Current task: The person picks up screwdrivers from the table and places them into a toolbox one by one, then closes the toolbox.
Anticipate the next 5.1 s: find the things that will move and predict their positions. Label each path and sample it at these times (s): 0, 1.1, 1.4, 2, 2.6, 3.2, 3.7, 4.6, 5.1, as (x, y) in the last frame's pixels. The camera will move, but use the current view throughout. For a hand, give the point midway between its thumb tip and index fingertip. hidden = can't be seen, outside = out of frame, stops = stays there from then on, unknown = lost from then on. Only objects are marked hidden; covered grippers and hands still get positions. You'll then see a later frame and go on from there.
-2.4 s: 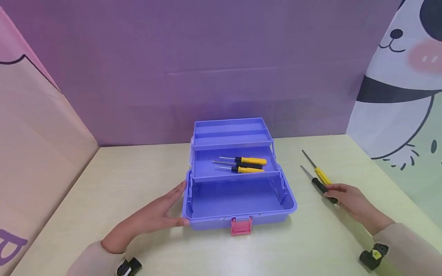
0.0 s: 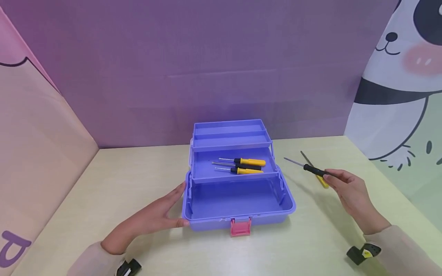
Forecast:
black-handled screwdriver: (309, 169) (307, 161) (307, 158) (303, 158) (297, 160) (284, 163) (275, 166) (262, 165) (257, 165)
right hand: (315, 171) (313, 164) (313, 162) (310, 160) (305, 163) (293, 164) (283, 164) (268, 161) (263, 160)

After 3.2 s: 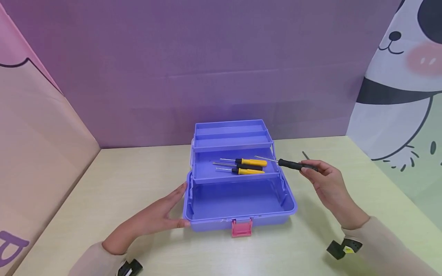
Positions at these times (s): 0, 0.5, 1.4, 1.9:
black-handled screwdriver: (286, 163) (276, 167) (263, 166) (258, 165)
right hand: (294, 164) (284, 165) (269, 161) (264, 161)

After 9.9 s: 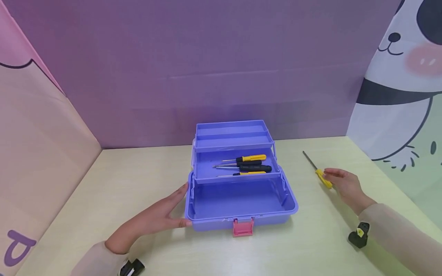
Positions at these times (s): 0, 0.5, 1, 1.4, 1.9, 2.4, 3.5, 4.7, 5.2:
all-yellow-handled screwdriver: (318, 170) (319, 170) (318, 169) (317, 168) (315, 168) (311, 162) (310, 152) hidden hidden
right hand: (313, 171) (313, 175) (313, 178) (314, 178) (314, 174) (312, 169) (314, 163) (310, 151) (309, 149)

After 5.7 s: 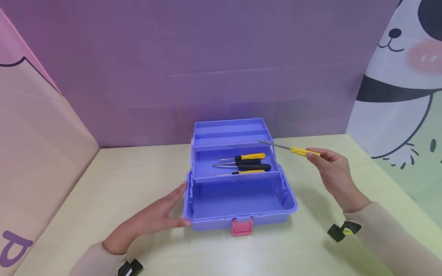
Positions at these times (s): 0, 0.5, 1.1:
all-yellow-handled screwdriver: (291, 149) (285, 151) (278, 154)
right hand: (298, 151) (294, 153) (287, 154)

